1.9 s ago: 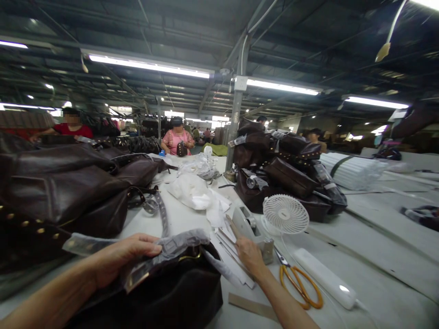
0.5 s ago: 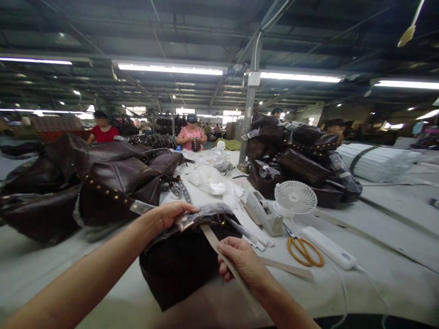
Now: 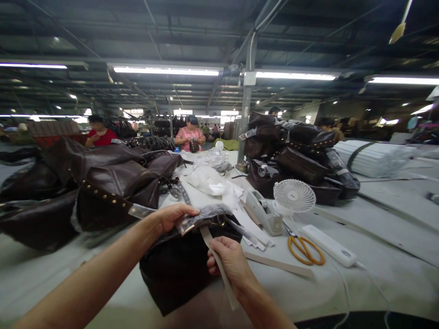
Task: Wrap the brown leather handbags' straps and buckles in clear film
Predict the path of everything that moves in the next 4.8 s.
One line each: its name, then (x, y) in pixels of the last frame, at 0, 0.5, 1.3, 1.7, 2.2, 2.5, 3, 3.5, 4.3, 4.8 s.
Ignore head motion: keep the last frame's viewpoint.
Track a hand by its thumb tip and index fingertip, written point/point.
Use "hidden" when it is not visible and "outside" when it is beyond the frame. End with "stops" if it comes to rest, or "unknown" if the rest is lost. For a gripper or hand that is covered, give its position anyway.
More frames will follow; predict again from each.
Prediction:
brown leather handbag with film-wrapped strap: (181, 263) (179, 266) (183, 264) (184, 260) (188, 258) (189, 259) (188, 259) (190, 257) (190, 256) (186, 252)
white paper strip: (219, 262) (210, 250) (212, 236) (208, 229) (204, 222) (205, 222) (203, 220) (204, 219) (202, 219) (200, 216)
left hand: (199, 214)/(198, 220) (201, 219)/(200, 221) (199, 218)/(194, 221) (199, 223)/(194, 224) (200, 226)/(204, 225) (200, 225)/(201, 224) (202, 228)/(201, 227) (200, 224)/(199, 222) stops
right hand: (206, 238)/(211, 249) (197, 229)/(200, 226) (224, 259)/(210, 226) (208, 224)/(205, 228) (192, 214)/(188, 219) (197, 211)/(195, 215) (195, 214)/(202, 221) (199, 209)/(197, 213) (199, 213)/(198, 212) (197, 206)/(198, 212)

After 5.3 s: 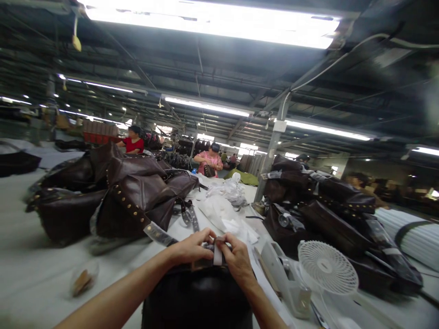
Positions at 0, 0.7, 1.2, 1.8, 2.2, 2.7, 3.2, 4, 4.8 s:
brown leather handbag with film-wrapped strap: (197, 296) (199, 302) (198, 305) (198, 306) (197, 303) (199, 303) (198, 300) stops
right hand: (219, 241)/(218, 248) (219, 244)/(215, 248) (218, 244)/(215, 250) (219, 241)/(215, 247) (219, 241)/(214, 246) (218, 243)/(215, 249) (219, 241)/(213, 246) (224, 256)/(214, 237) (225, 257)/(223, 262)

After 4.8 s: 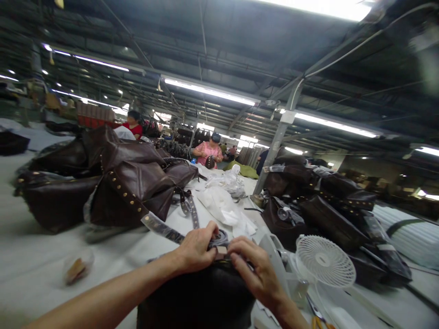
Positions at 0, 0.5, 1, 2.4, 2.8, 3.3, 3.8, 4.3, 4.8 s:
left hand: (213, 251)/(217, 239) (215, 252)/(217, 239) (214, 258)/(218, 242) (216, 253)/(216, 245) (214, 255)/(215, 247) (214, 248)/(214, 247) (213, 252)/(215, 245) (213, 252)/(217, 248) (214, 247)/(217, 244)
right hand: (229, 253)/(226, 257) (221, 233)/(223, 239) (224, 238)/(225, 243) (227, 255)/(227, 260) (225, 247)/(222, 252) (222, 245)/(222, 245) (225, 239)/(217, 242) (221, 236)/(217, 242) (220, 233)/(216, 240)

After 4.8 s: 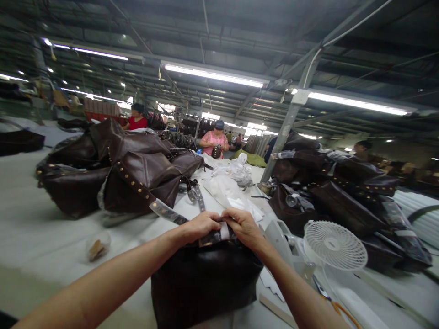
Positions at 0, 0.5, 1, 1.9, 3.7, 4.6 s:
brown leather handbag with film-wrapped strap: (206, 277) (206, 278) (206, 278) (204, 279) (222, 271) (216, 271)
piece of clear tape: hidden hidden hidden hidden (302, 242) (314, 278)
left hand: (220, 231)/(222, 229) (217, 232)/(222, 231) (217, 234)/(223, 235) (217, 231)/(222, 232) (228, 235)/(225, 237) (229, 233)/(227, 235)
right hand: (226, 218)/(222, 225) (226, 220)/(223, 227) (229, 232)/(217, 236) (225, 238)/(220, 227) (296, 240)/(299, 242) (315, 270)/(317, 279)

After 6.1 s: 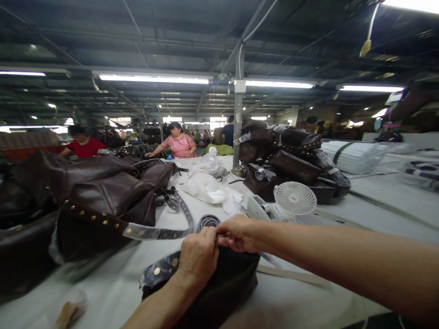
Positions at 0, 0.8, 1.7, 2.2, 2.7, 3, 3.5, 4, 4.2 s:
brown leather handbag with film-wrapped strap: (216, 283) (206, 292) (212, 258) (220, 253) (210, 266) (203, 283) (198, 284) (199, 288) (199, 288)
white paper strip: hidden (216, 232) (210, 226) (211, 226) (212, 225) (209, 230) (206, 230) (208, 232) (209, 232)
piece of clear tape: hidden hidden (279, 204) (276, 213) (294, 231) (241, 222) (210, 234) stops
left hand: (212, 241)/(215, 237) (212, 236)/(213, 233) (209, 225)/(206, 228) (212, 223)/(208, 229) (209, 226)/(207, 227) (206, 231)/(208, 230) (206, 230)/(208, 230) (209, 226)/(207, 228) (209, 226)/(207, 228)

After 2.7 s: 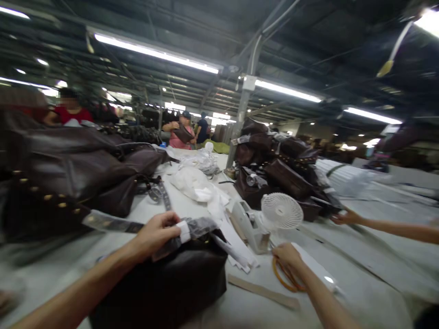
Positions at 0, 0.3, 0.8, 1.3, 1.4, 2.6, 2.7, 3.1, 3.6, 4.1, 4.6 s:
brown leather handbag with film-wrapped strap: (171, 279) (159, 298) (151, 299) (152, 304) (153, 303) (152, 299) (153, 304) (162, 297) (165, 292) stops
white paper strip: (184, 231) (180, 237) (175, 237) (177, 240) (179, 239) (170, 233) (168, 234) (159, 239) stops
piece of clear tape: (272, 247) (218, 233) (180, 240) (182, 241) (183, 240) hidden hidden hidden hidden hidden hidden
left hand: (182, 231)/(180, 231) (177, 235)/(180, 234) (177, 234)/(179, 234) (182, 230)/(179, 232) (182, 231)/(179, 232) (176, 221)/(171, 224) (176, 221)/(173, 226) (168, 214)/(171, 205) (119, 271)/(120, 238) (116, 267)/(115, 241) (117, 267)/(116, 242)
right hand: (264, 241)/(272, 251) (224, 234)/(225, 245) (180, 238)/(182, 250) (182, 246)/(194, 237) (186, 245)/(198, 238) (181, 232)/(177, 222) (181, 228)/(177, 221) (191, 233)/(184, 213) (189, 236)/(189, 228) (202, 248)/(199, 218) (196, 238)/(197, 210)

